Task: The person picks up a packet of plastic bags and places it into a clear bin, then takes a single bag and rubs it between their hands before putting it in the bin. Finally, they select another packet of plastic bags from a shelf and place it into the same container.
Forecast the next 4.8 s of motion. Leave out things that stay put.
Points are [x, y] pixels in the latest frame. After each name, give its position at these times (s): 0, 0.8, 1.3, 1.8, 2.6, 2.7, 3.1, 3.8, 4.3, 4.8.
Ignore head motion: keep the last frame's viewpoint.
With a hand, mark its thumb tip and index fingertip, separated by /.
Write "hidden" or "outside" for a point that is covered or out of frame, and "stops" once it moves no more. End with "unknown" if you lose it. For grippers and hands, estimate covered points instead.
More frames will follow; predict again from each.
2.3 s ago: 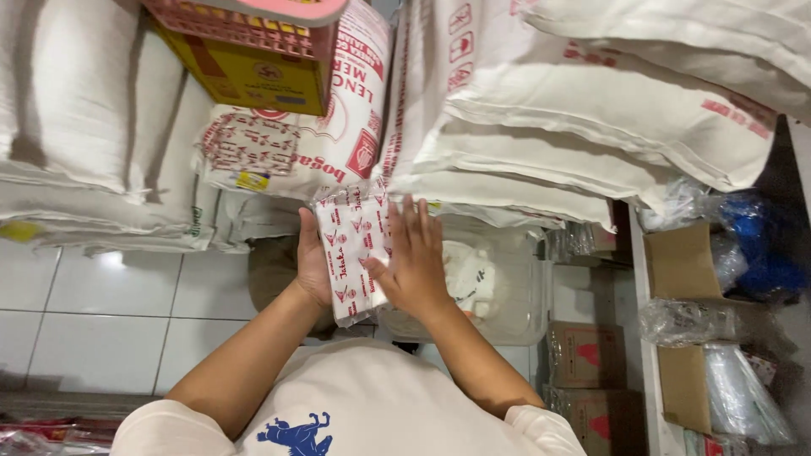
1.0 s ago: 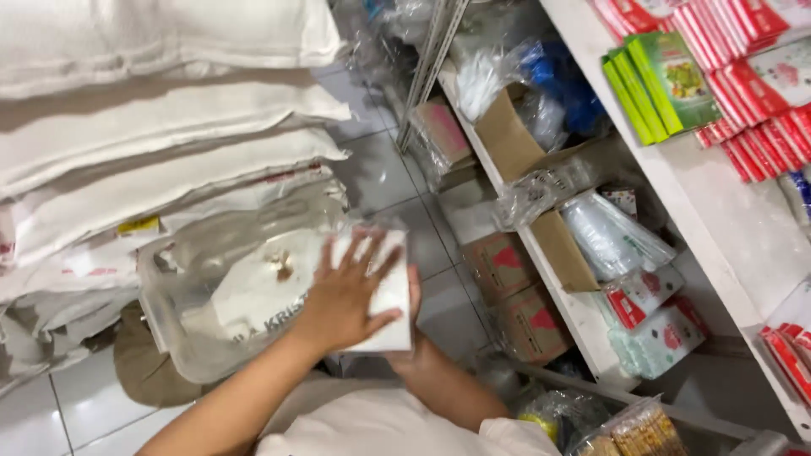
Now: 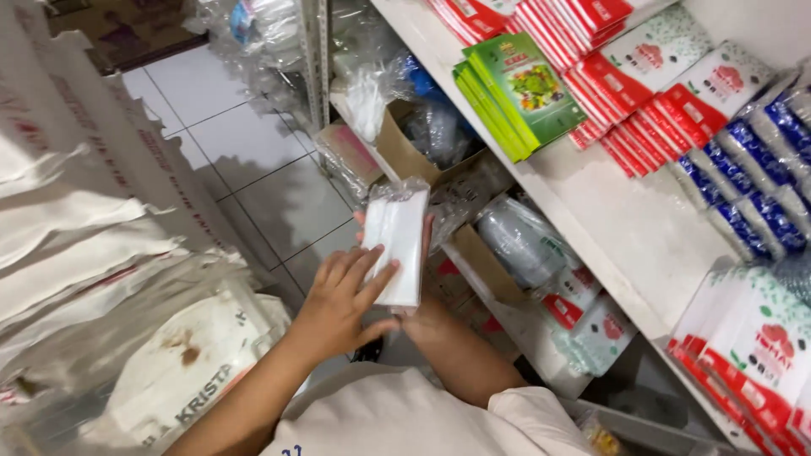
white plastic bag packet with red print: [394, 246] outside outside outside outside outside outside hidden hidden hidden
left hand: [394, 326]/[393, 263] [411, 26]/[397, 42] outside outside [379, 138]/[377, 154] [360, 162]/[358, 176] [262, 259]/[270, 271] [28, 393]/[63, 396] outside/[9, 441] outside
right hand: [433, 220]/[377, 210] [488, 22]/[483, 10] outside outside [428, 140]/[421, 112] [409, 156]/[401, 129] [305, 234]/[288, 219] [163, 333]/[149, 324] [94, 356]/[83, 352] [52, 371]/[40, 372]

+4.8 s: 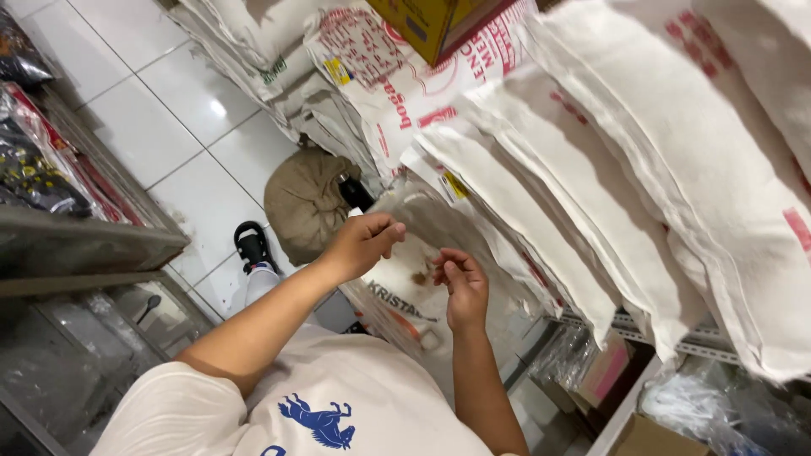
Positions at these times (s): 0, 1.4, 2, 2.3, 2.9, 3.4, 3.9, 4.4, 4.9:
white plastic bag packet with red print: [362, 46] [378, 49] [305, 81] [278, 49] [405, 241] [441, 291] [489, 299] [451, 297] [519, 384]
left hand: [400, 228]/[398, 243] [376, 93]/[381, 103] [315, 115]/[326, 126] [274, 41]/[337, 70] [396, 202]/[443, 233] [421, 237]/[464, 267] [425, 439]/[487, 389] [446, 290]/[481, 220] [462, 313]/[499, 256]
right hand: [450, 263]/[444, 252] [394, 119]/[391, 122] [343, 150]/[347, 148] [335, 157]/[342, 150] [371, 262]/[429, 222] [426, 283]/[487, 262] [513, 351]/[492, 269] [488, 333]/[480, 258] [532, 391]/[517, 316]

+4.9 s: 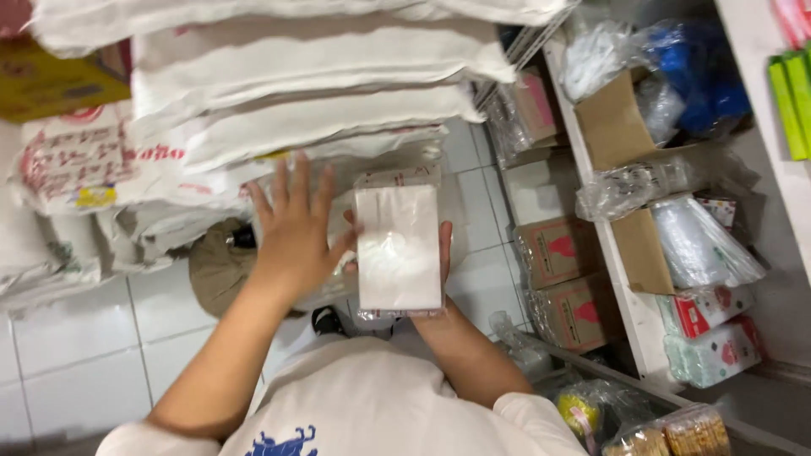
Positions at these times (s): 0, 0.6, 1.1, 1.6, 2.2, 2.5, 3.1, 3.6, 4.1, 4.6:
white plastic bag packet with red print: [398, 247] [555, 218] [624, 181] [700, 38] outside outside outside outside stops
left hand: [364, 234]/[333, 172] [596, 239]/[587, 233] [648, 174]/[633, 191] [727, 1]/[712, 25] outside outside outside [778, 11]/outside [638, 162]/[634, 142] [518, 201]/[513, 189]
right hand: [451, 220]/[386, 193] [611, 222]/[600, 207] [717, 189]/[707, 183] outside outside outside outside outside [668, 182]/[662, 168] [537, 184]/[526, 177]

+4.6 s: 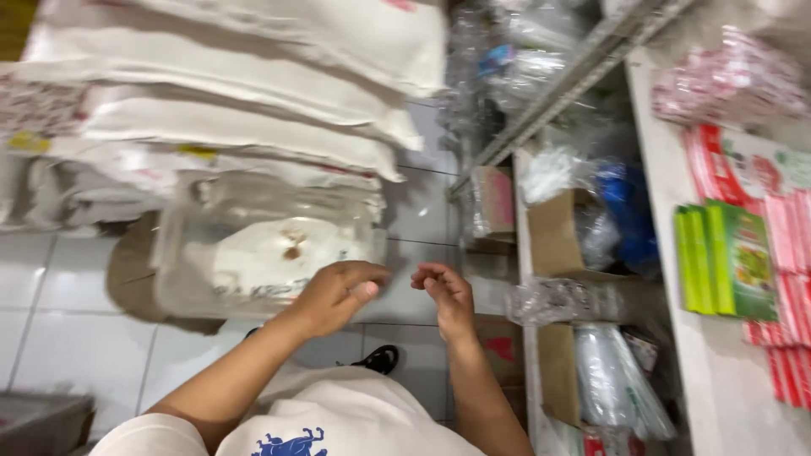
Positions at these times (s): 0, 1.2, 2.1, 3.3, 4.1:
white plastic bag packet with red print: [41, 101] [41, 101] [41, 101] [14, 202] [195, 260]
left hand: [376, 288]/[385, 275] [151, 268]/[161, 256] outside/[5, 213] outside [120, 215]/[185, 208]
right hand: [428, 280]/[422, 268] [243, 263]/[233, 258] [154, 168]/[149, 166] outside [112, 272]/[126, 206]

